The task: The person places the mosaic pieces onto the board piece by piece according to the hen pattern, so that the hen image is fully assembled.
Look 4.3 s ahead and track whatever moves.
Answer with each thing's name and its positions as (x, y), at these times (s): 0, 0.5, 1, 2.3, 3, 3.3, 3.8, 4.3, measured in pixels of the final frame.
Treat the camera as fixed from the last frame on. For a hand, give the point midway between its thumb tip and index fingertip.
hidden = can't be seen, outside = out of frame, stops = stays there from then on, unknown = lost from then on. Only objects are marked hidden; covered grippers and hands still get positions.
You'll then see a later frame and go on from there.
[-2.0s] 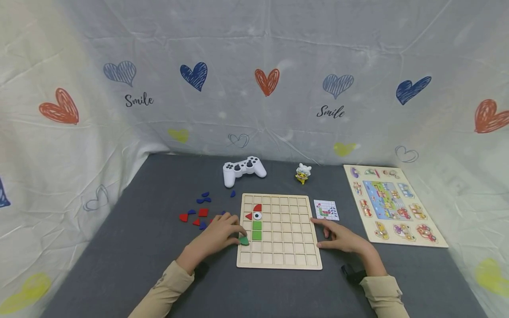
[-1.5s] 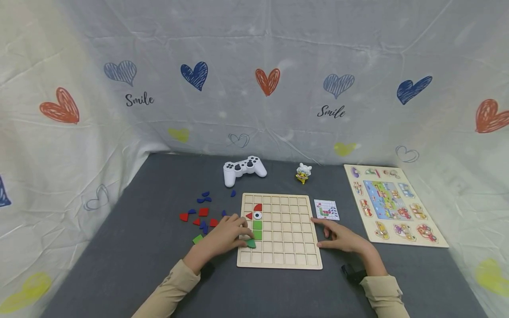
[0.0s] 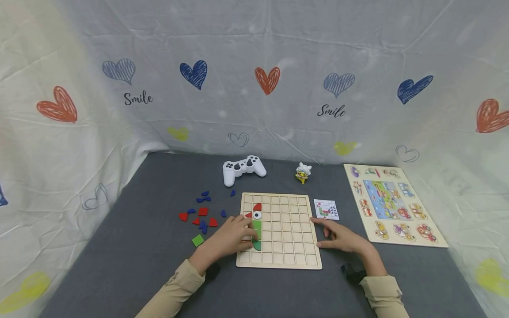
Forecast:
light green square tile: (198, 240) (198, 240) (198, 240) (198, 240) (206, 237) (213, 235) (224, 232) (238, 234)
left hand: (254, 244) (240, 241) (223, 239) (196, 245) (203, 241) (209, 239) (220, 236) (235, 237)

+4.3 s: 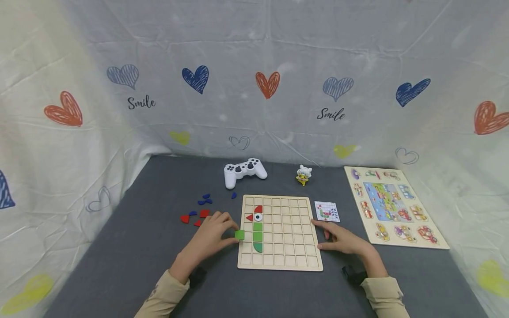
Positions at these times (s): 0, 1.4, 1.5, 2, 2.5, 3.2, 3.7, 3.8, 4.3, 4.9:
light green square tile: (239, 235) (268, 246) stops
left hand: (236, 238) (265, 249) (266, 250) (266, 251) (257, 249) (234, 245) (220, 247) (219, 247) (212, 246) (213, 246)

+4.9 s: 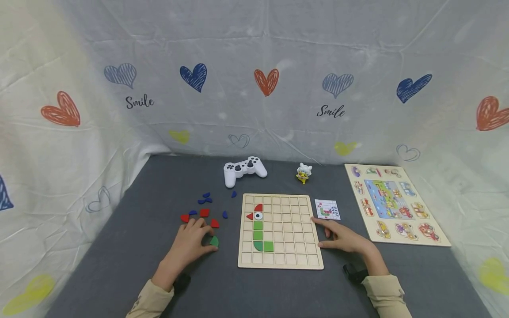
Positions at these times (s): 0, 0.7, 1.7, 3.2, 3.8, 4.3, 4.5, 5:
dark green quarter-circle tile: (214, 241) (220, 241) (242, 241) (277, 246) stops
left hand: (213, 245) (218, 246) (240, 244) (276, 248) (277, 249) (275, 247) (270, 245) (254, 240)

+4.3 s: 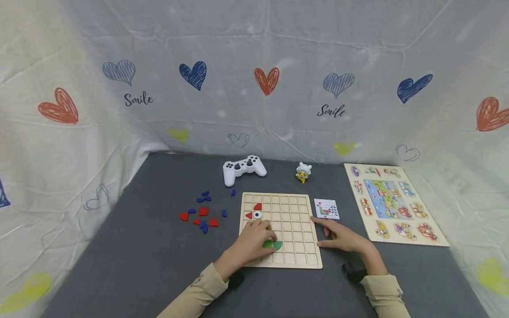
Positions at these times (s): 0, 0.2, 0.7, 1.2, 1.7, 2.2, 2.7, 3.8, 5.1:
red quarter-circle tile: (184, 216) (184, 216) (184, 216) (184, 216) (184, 216) (184, 216) (184, 218) (188, 221) (219, 224)
left hand: (274, 246) (269, 244) (253, 239) (228, 231) (199, 224) (182, 219) (183, 219) (188, 222) (220, 226)

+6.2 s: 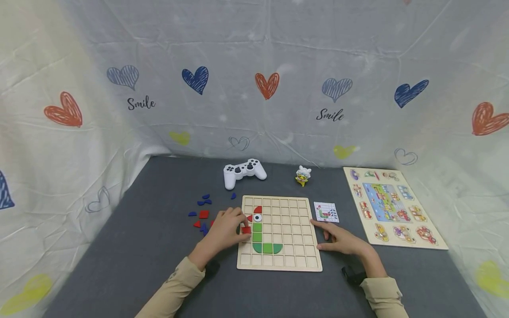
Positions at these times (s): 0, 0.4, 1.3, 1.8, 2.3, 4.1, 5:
red quarter-circle tile: (246, 230) (256, 232) (268, 236) stops
red square tile: (204, 215) (204, 215) (204, 215) (204, 215) (204, 215) (204, 215) (216, 214)
left hand: (247, 233) (257, 236) (269, 240) (270, 238) (256, 231) (200, 215) (211, 216)

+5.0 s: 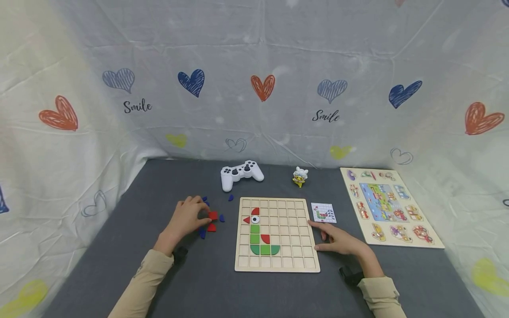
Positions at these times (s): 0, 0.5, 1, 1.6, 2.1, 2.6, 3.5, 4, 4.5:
red square tile: (213, 216) (228, 220) (242, 227) (257, 233) (266, 237) (273, 239) stops
left hand: (208, 218) (223, 223) (237, 229) (253, 236) (262, 240) (270, 242) (272, 241) (269, 239) (255, 237)

